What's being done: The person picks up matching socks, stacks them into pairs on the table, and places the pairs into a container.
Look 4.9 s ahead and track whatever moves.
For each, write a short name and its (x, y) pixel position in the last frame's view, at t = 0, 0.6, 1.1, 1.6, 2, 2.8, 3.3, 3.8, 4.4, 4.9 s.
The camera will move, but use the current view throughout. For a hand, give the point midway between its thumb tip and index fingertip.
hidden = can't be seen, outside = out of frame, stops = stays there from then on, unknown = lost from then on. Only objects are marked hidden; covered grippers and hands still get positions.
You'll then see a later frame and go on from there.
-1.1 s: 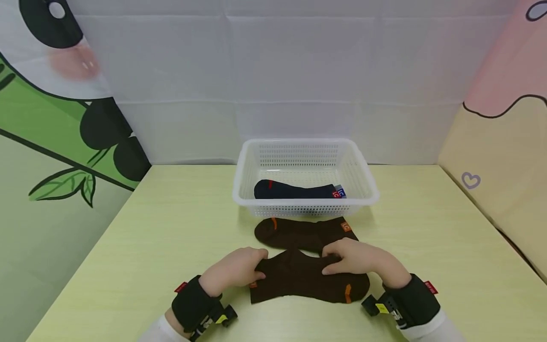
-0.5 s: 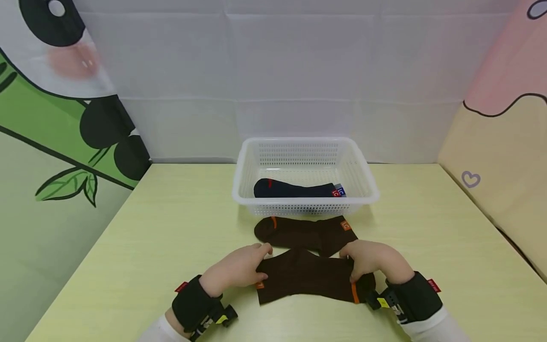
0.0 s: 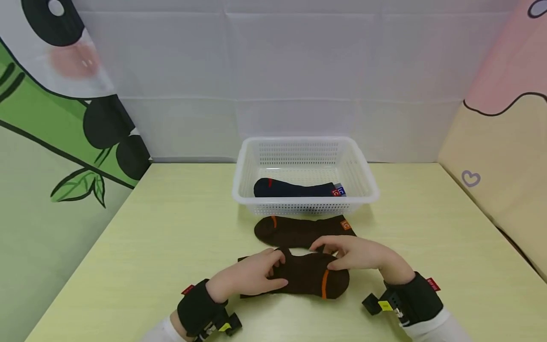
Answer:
brown sock with orange stripe: (297, 274) (281, 280) (279, 282) (281, 278) (303, 276) (313, 275) (314, 273) (314, 274) (313, 274) (307, 270)
left hand: (278, 273) (279, 265) (278, 271) (274, 260) (267, 258) (250, 263) (250, 273) (264, 283) (265, 293) (262, 278)
right hand: (311, 259) (283, 268) (290, 257) (290, 270) (314, 264) (344, 263) (341, 259) (340, 272) (342, 280) (331, 265)

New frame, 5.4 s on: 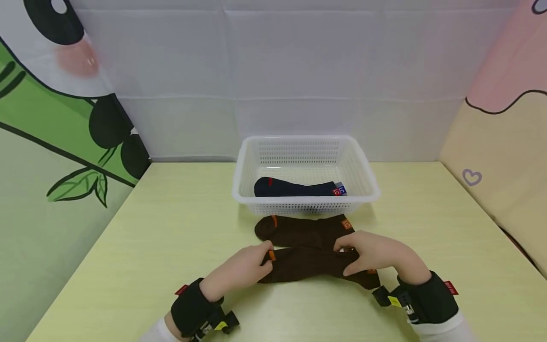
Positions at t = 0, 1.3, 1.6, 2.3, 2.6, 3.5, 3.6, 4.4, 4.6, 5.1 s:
brown sock with orange stripe: (315, 263) (318, 271) (318, 271) (318, 274) (318, 273) (318, 274) (318, 274) (320, 270) (321, 264) (316, 237)
left hand: (264, 261) (263, 246) (264, 248) (263, 273) (257, 271) (254, 272) (253, 269) (258, 258) (258, 250) (250, 230)
right hand: (330, 262) (343, 257) (343, 255) (348, 266) (347, 265) (353, 261) (353, 260) (348, 248) (348, 244) (357, 225)

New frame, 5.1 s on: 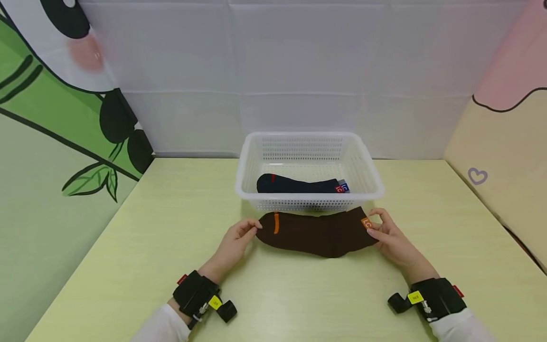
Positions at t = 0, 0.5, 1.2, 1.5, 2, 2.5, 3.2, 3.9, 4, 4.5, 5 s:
brown sock with orange stripe: (318, 235) (314, 228) (312, 228) (310, 229) (309, 229) (306, 231) (306, 238) (308, 232) stops
left hand: (252, 226) (254, 219) (255, 215) (252, 217) (252, 218) (256, 223) (259, 221) (253, 217) (253, 217) (257, 223) (258, 216)
right hand: (359, 223) (349, 221) (342, 220) (340, 220) (343, 219) (333, 219) (331, 215) (339, 212) (339, 212) (341, 210) (334, 215)

